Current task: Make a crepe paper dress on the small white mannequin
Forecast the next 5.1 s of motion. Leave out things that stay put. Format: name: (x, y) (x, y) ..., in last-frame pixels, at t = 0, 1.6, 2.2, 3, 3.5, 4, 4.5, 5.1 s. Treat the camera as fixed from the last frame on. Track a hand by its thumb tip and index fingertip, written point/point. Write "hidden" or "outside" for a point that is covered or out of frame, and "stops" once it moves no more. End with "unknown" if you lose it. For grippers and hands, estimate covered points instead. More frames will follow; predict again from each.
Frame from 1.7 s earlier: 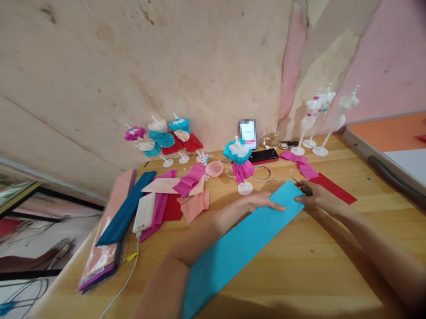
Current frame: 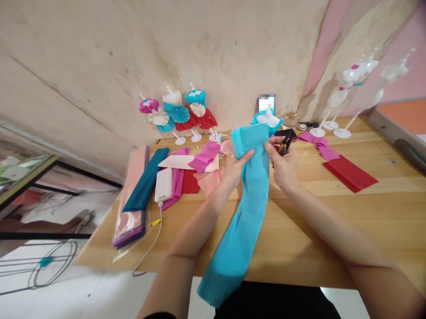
long turquoise crepe paper sheet: (248, 213) (250, 209) (251, 211) (250, 227) (263, 223) (267, 221) stops
black and yellow scissors: (285, 145) (282, 144) (283, 142) (322, 180) (328, 191) (323, 190) stops
left hand: (254, 151)/(253, 144) (253, 148)/(252, 143) (254, 150)/(251, 141) (299, 179)/(291, 174) (312, 179)/(304, 177) (315, 183)/(308, 180) unknown
right hand: (268, 143)/(270, 143) (270, 140)/(269, 143) (270, 142)/(270, 145) (316, 178)/(307, 181) (323, 180)/(314, 193) (321, 182)/(315, 196) stops

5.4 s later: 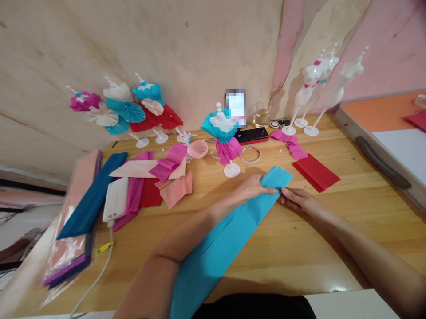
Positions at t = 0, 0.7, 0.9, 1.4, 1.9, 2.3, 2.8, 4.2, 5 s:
black and yellow scissors: (288, 197) (287, 197) (287, 196) (285, 195) (286, 196) hidden hidden (293, 201) (299, 203)
right hand: (284, 189)/(284, 203) (284, 188)/(286, 203) (284, 189)/(285, 202) (283, 189)/(291, 201) (282, 189)/(289, 202) (284, 187)/(284, 196) (283, 188)/(290, 199) (282, 188)/(281, 192) (284, 186)/(281, 190)

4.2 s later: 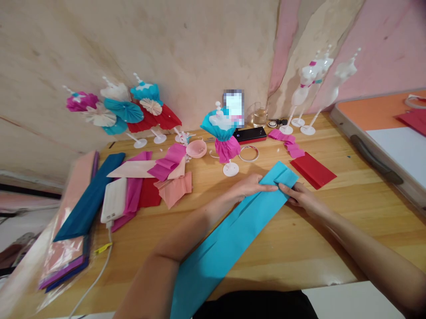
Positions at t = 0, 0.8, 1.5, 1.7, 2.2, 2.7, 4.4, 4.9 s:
long turquoise crepe paper sheet: (233, 237) (234, 237) (234, 237) (234, 238) (232, 240) (232, 241) (151, 229) (135, 224)
left hand: (280, 188)/(277, 189) (279, 187)/(275, 191) (279, 188)/(275, 192) (279, 188)/(276, 192) (279, 186)/(277, 193) (280, 188)/(278, 195) (79, 152)/(89, 148) unknown

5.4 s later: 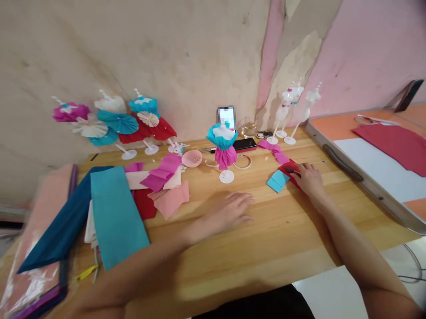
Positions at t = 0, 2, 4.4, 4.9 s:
narrow turquoise crepe paper strip: (278, 181) (265, 186) (265, 191) (264, 199)
left hand: (247, 214)/(251, 199) (258, 157)/(257, 158) (265, 139)/(265, 139) (274, 170)/(272, 161)

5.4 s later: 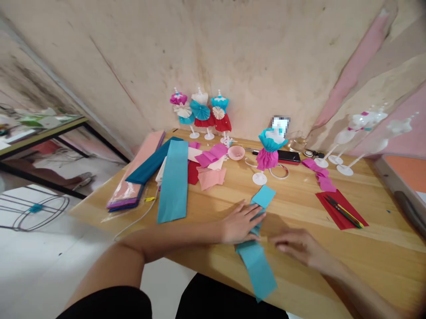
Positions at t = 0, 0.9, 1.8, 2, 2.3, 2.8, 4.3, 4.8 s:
narrow turquoise crepe paper strip: (252, 239) (244, 216) (240, 215) (240, 215) (240, 216) (248, 195) (250, 187) (250, 186)
small white mannequin in turquoise and magenta dress: (269, 153) (283, 142) (282, 142) stops
left hand: (261, 239)/(268, 214) (253, 176)/(255, 169) unknown
right hand: (279, 245)/(269, 240) (272, 166)/(275, 167) (271, 168)/(274, 166) (274, 166)/(276, 165) (251, 176)/(251, 176) (251, 206)/(246, 200) (257, 219)/(255, 217) (256, 217)/(255, 217)

